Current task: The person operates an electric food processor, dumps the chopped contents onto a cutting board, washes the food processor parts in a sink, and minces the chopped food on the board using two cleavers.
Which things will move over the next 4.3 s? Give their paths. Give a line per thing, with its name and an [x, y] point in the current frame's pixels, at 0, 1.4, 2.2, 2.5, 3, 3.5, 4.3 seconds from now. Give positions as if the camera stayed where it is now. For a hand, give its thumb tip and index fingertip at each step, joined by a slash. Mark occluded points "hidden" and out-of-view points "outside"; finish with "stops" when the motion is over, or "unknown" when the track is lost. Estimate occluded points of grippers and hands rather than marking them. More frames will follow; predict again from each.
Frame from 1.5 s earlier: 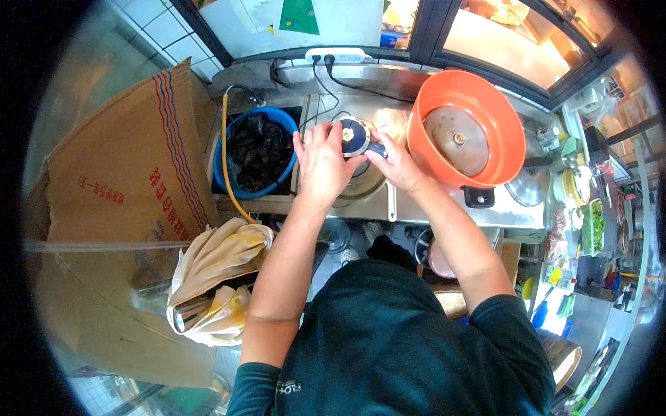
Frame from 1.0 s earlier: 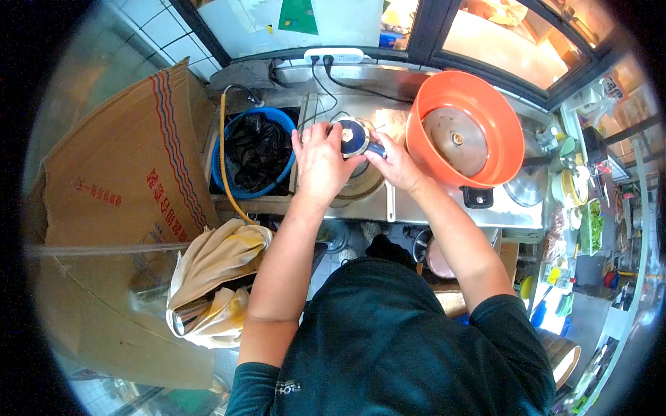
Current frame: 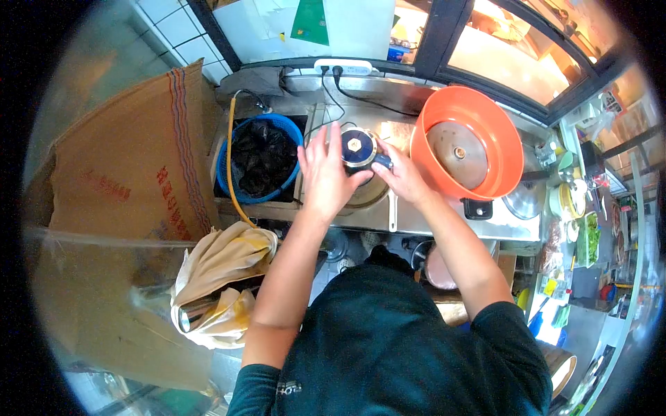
clear food processor bowl: [361, 193] [348, 181] [347, 182] [350, 176] stops
left hand: [364, 170]/[335, 127] [335, 204]/[337, 201] [329, 204]/[330, 206] [301, 200]/[310, 204] [303, 93]/[301, 99] [326, 75]/[330, 79] [288, 104]/[283, 109]
right hand: [372, 170]/[380, 140] [346, 173]/[346, 135] [376, 86]/[379, 67] [368, 72]/[366, 61] [361, 71]/[362, 64] [337, 76]/[339, 61] [352, 88]/[350, 81]

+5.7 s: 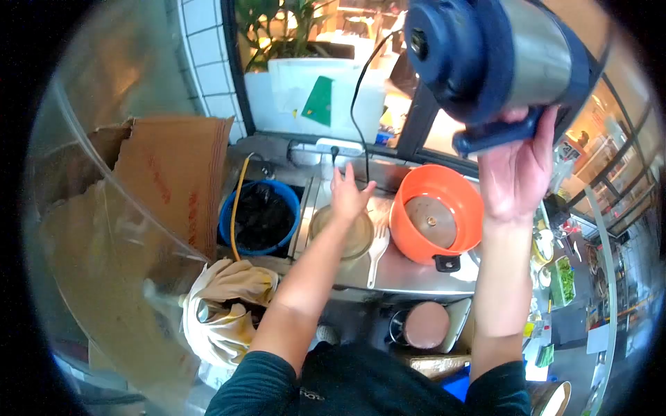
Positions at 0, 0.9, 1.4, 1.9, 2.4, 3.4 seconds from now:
blue and steel food processor motor: [499, 60] [454, 330] [406, 361] [361, 340] [353, 290] hidden
left hand: [372, 186]/[347, 163] [459, 347]/[461, 348] [385, 356]/[380, 339] [355, 335]/[350, 329] [346, 289]/[354, 287] [353, 255]/[353, 255]
right hand: [555, 117]/[536, 95] [457, 334]/[452, 340] [428, 361]/[422, 364] [378, 346]/[374, 349] [370, 283]/[365, 285] [377, 368]/[377, 368]

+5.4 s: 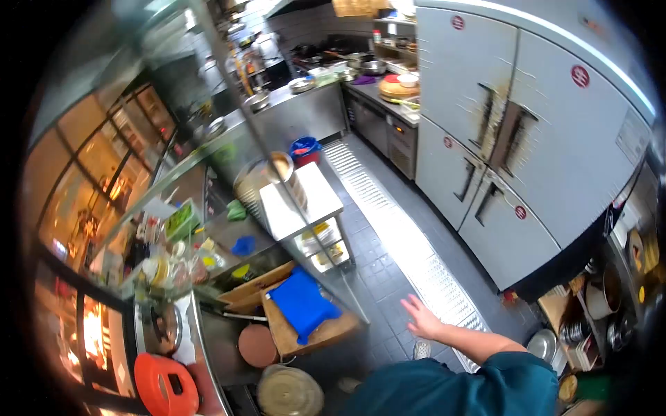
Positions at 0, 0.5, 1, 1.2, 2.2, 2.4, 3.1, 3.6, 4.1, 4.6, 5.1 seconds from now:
clear food processor bowl: hidden [417, 283] [386, 185] [379, 161] [346, 91] [352, 84] [367, 79] [372, 74] stops
clear round food processor lid: hidden [422, 277] [387, 176] [378, 151] [346, 86] [352, 80] [367, 76] [371, 71] stops
white bowl: [408, 79] [408, 79] [408, 79] [408, 79] [408, 79] [408, 79] [408, 79] [408, 79] [408, 80] [408, 73] [396, 72]
clear plastic tub of vegetables: [411, 105] [411, 105] [411, 105] [411, 105] [411, 105] [417, 102] [432, 96] stops

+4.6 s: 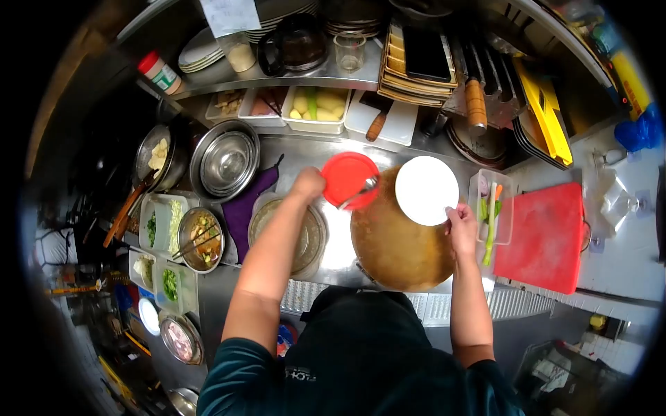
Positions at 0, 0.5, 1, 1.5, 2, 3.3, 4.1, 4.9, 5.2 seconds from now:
red rectangular cutting board: [540, 237] [540, 237] [540, 237] [547, 239] [550, 273] [463, 274] [400, 210] [414, 224] [413, 222]
small red bowl with spoon: [350, 180] [298, 160] stops
white bowl: [427, 190] [347, 175] [345, 163] stops
left hand: [320, 183]/[322, 184] [277, 168]/[279, 171] [294, 177]/[293, 166] [374, 237]/[359, 213] [377, 237]/[370, 219] [408, 317]/[429, 299] [399, 287]/[395, 256] [421, 285]/[411, 254] [343, 280]/[319, 263]
right hand: [447, 208]/[449, 208] [368, 184]/[372, 186] [498, 265]/[510, 270] [543, 282]/[539, 291] [563, 306]/[565, 306] [511, 288]/[516, 259] [393, 179]/[388, 162] [442, 268]/[447, 243] [439, 266]/[444, 244]

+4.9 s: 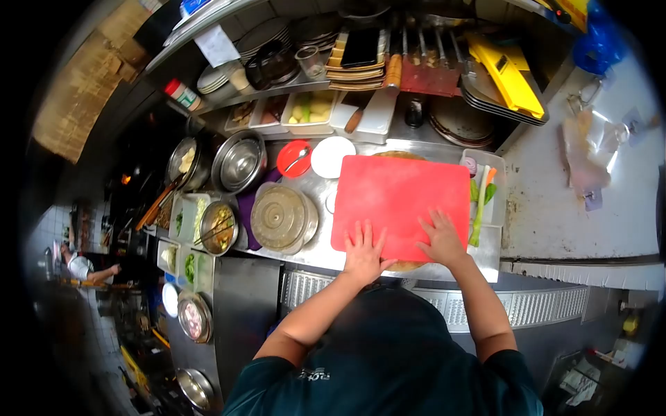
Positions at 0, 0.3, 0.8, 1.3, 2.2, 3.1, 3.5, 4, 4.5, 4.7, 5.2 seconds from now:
clear round food processor lid: [278, 216] [278, 216] [268, 211] [390, 203] [390, 198] [414, 208] [396, 199] [390, 195] [386, 187] [438, 183] [509, 167]
left hand: [395, 259]/[383, 227] [315, 247]/[293, 230] [288, 248]/[272, 217] [378, 249]/[392, 221] [394, 235]/[404, 211] [364, 211]/[385, 201] [355, 210]/[372, 194] [362, 220]/[367, 191] [347, 202]/[361, 190] [359, 203]/[375, 193] [250, 240]/[259, 229]
right hand: [419, 244]/[422, 218] [416, 241]/[419, 219] [366, 238]/[369, 220] [445, 259]/[456, 246] [456, 266]/[466, 254] [446, 247]/[443, 232] [447, 229]/[455, 218] [421, 188]/[426, 186] [426, 208]/[424, 201] [465, 209]/[464, 204] [516, 189]/[529, 187]

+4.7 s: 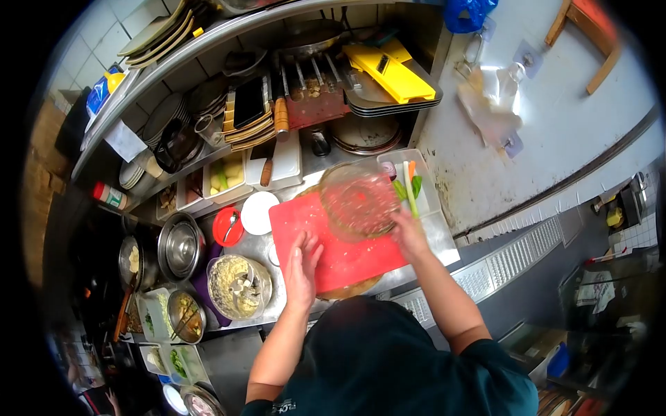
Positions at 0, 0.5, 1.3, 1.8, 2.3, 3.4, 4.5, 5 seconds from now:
clear food processor bowl: [239, 286] [239, 286] [235, 283] [229, 264] [241, 237] [267, 229] [278, 226] [295, 222]
clear round food processor lid: [360, 200] [423, 155] [416, 174] stops
food processor blade with white shaft: [243, 286] [243, 286] [237, 288] [211, 267] [239, 240] [412, 156] [408, 164] [419, 172]
left hand: [292, 249]/[304, 234] [215, 317]/[219, 305] [250, 309]/[252, 306] [228, 307]/[230, 316] [238, 281]/[239, 293] [267, 274]/[267, 282] [271, 270]/[272, 280] [281, 258]/[279, 263]
right hand: [393, 212]/[392, 208] [437, 171]/[448, 164] [305, 248]/[304, 230] [221, 277]/[220, 266] [269, 239]/[266, 237] [430, 165]/[426, 161] [406, 178]/[404, 166] [306, 239]/[289, 233]

